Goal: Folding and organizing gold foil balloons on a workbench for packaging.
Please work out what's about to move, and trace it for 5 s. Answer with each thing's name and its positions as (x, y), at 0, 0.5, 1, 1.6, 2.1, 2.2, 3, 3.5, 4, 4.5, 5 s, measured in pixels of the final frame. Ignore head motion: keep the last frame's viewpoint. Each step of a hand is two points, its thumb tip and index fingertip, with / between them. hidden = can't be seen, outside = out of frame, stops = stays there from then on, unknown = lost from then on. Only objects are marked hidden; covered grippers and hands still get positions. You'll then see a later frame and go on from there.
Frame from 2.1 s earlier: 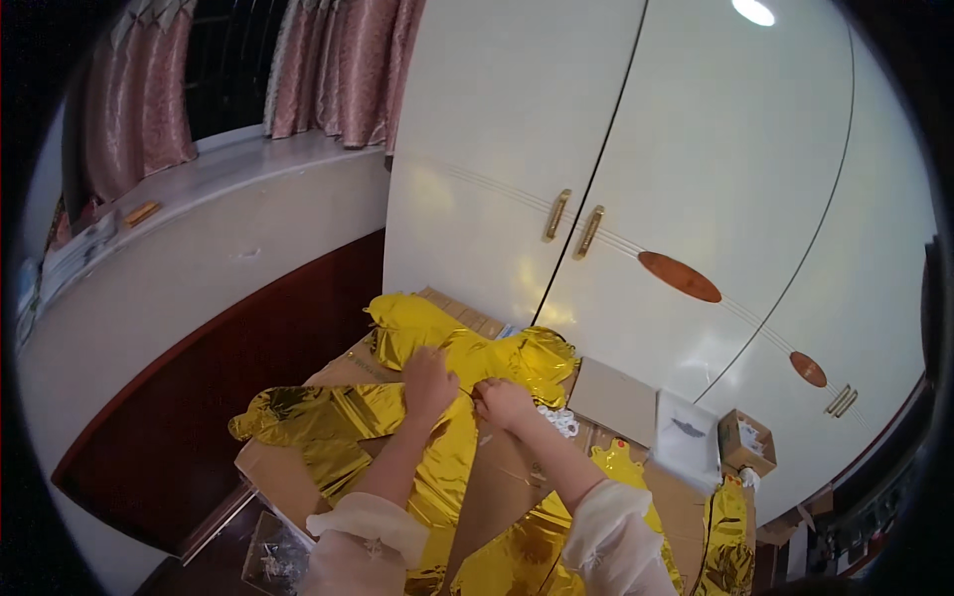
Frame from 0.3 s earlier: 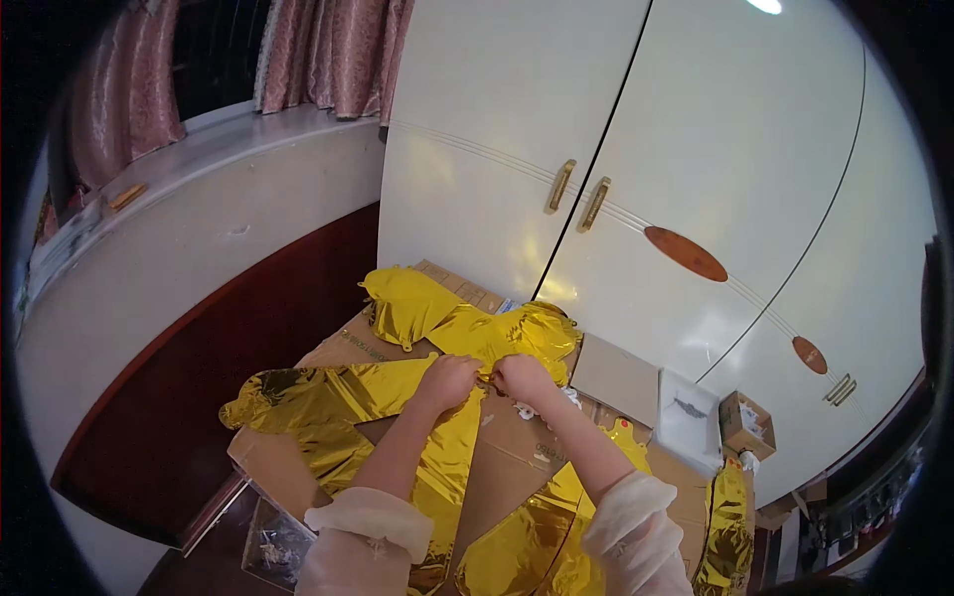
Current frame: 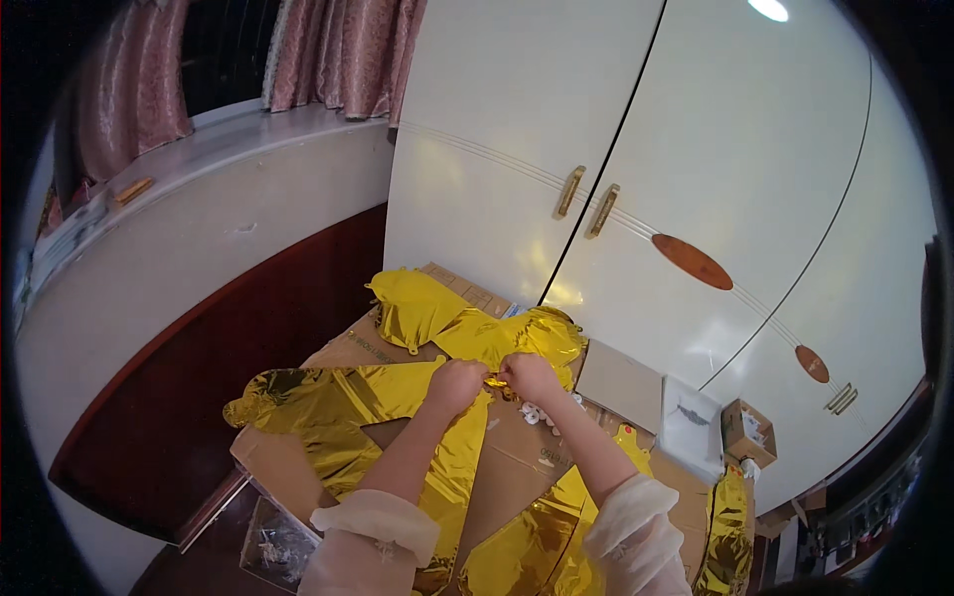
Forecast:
gold foil letter balloon (curved shape): (480, 337) (477, 335) (478, 334) (477, 334) (478, 336) (478, 336) (487, 339) (473, 310) (287, 163) (463, 398) (688, 437)
left hand: (483, 374)/(480, 376) (483, 367)/(476, 370) (482, 367)/(476, 368) (481, 368)/(479, 364) (484, 369)/(479, 369) (484, 367)/(478, 367) (479, 372)/(476, 366) (441, 228)/(432, 234) (273, 81)/(272, 79) (530, 293)/(524, 271) (693, 374)/(687, 359)
right hand: (500, 378)/(505, 372) (498, 388)/(509, 382) (498, 386)/(508, 389) (497, 375)/(503, 371) (494, 393)/(491, 378) (492, 397)/(487, 380) (508, 377)/(527, 380) (500, 374)/(521, 346) (497, 371)/(524, 337) (581, 367)/(626, 306) (804, 391)/(804, 376)

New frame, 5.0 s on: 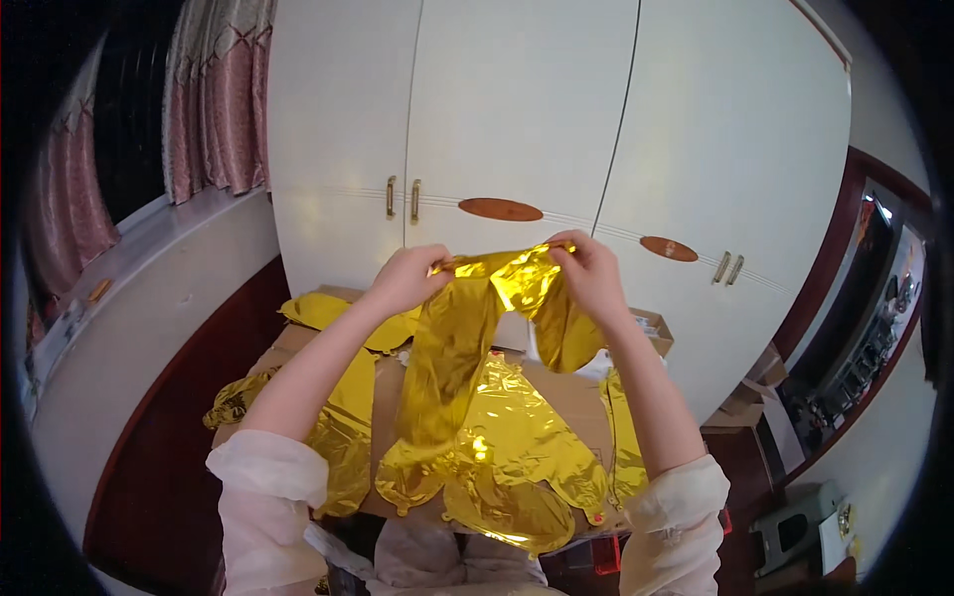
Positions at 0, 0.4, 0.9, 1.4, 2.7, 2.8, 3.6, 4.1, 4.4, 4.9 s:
gold foil letter balloon (curved shape): (480, 320) (534, 421) (515, 466) (514, 469) (515, 474) (515, 474) stops
left hand: (449, 275)/(444, 268) (484, 384)/(499, 371) (458, 472)/(465, 464) (454, 474)/(457, 465) (506, 470)/(510, 428) stops
right hand: (552, 253)/(551, 244) (579, 457)/(568, 449) (517, 535)/(501, 528) (517, 543)/(502, 535) (518, 546)/(502, 537) (517, 546)/(503, 538) (515, 550)/(501, 528) (517, 551)/(497, 533) stops

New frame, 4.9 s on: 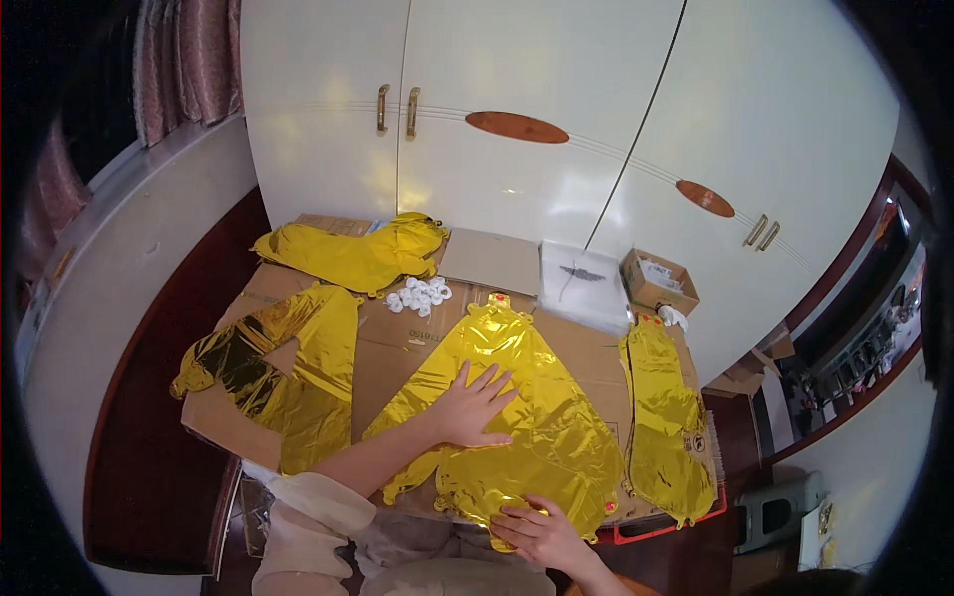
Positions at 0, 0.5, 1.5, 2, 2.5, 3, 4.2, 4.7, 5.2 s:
gold foil letter balloon (curved shape): (514, 456) (516, 460) (512, 465) (512, 467) (510, 462) (509, 462) (501, 467) stops
right hand: (510, 543)/(496, 526) (554, 412)/(568, 388) (539, 429)/(533, 404) (524, 428)/(523, 395) (517, 435)/(519, 370) (515, 435)/(522, 366) (485, 527)/(489, 517) (473, 530)/(474, 520) (472, 533)/(472, 523)

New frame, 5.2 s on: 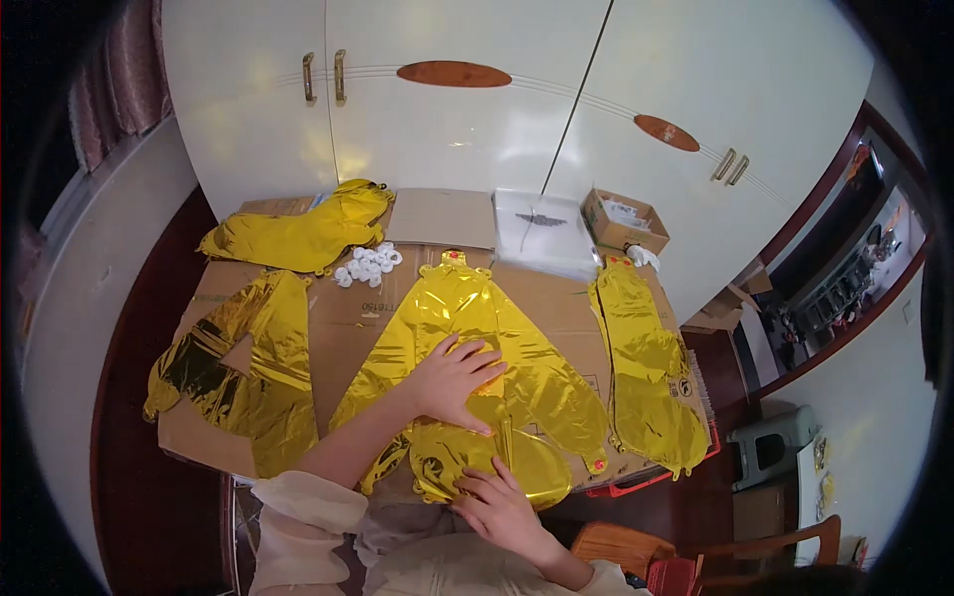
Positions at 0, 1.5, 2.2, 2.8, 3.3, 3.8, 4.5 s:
right hand: (459, 510)/(457, 501) (505, 479)/(510, 434) (558, 503)/(576, 489) (485, 515)/(490, 506) (495, 503)/(493, 485) (501, 480)/(502, 451) (504, 487)/(504, 455)

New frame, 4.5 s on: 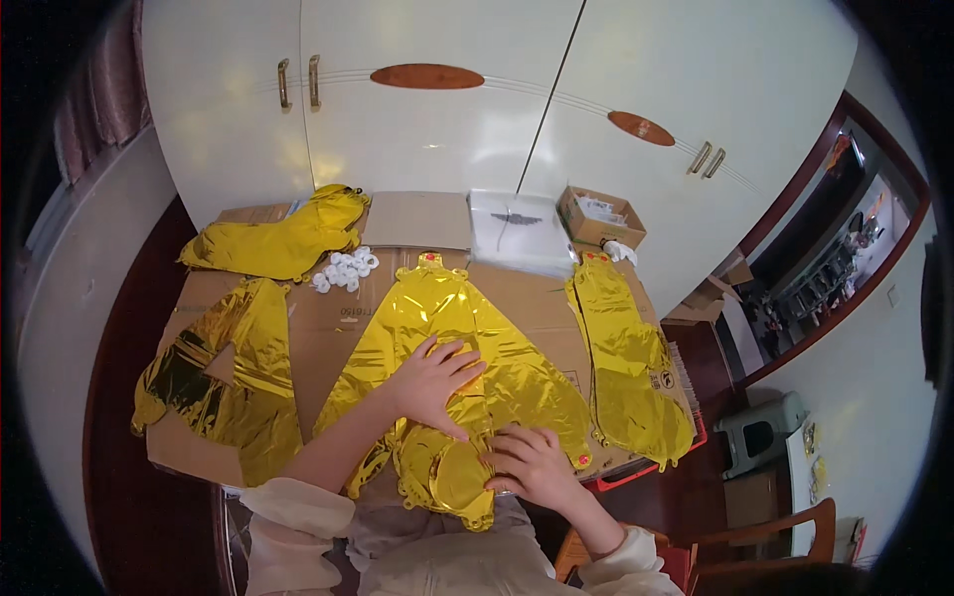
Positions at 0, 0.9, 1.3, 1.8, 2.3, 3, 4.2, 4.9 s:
right hand: (490, 486)/(488, 454) (508, 489)/(500, 473) (490, 403)/(488, 366) (495, 426)/(489, 390) (536, 416)/(553, 379) (550, 445)/(556, 416) (499, 430)/(491, 406) (500, 434)/(489, 416)

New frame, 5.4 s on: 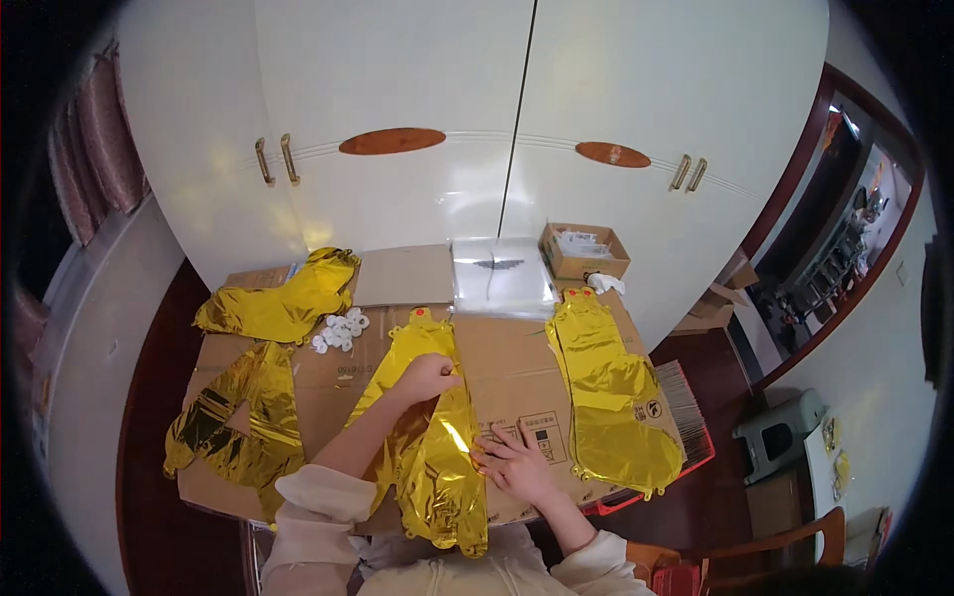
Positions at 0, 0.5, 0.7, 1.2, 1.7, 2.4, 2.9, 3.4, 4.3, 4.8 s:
left hand: (460, 379)/(444, 380) (459, 366)/(450, 365) (463, 373)/(449, 371) (461, 366)/(453, 366) (465, 402)/(463, 376) (464, 409)/(471, 379) (465, 387)/(470, 356) (468, 412)/(469, 347) unknown
right hand: (485, 470)/(475, 454) (485, 471)/(474, 454) (486, 471)/(474, 452) (483, 472)/(476, 452) (482, 472)/(475, 453) (481, 472)/(473, 453) (482, 472)/(474, 454) (482, 474)/(475, 455) (479, 452)/(473, 431) (477, 453)/(472, 430)

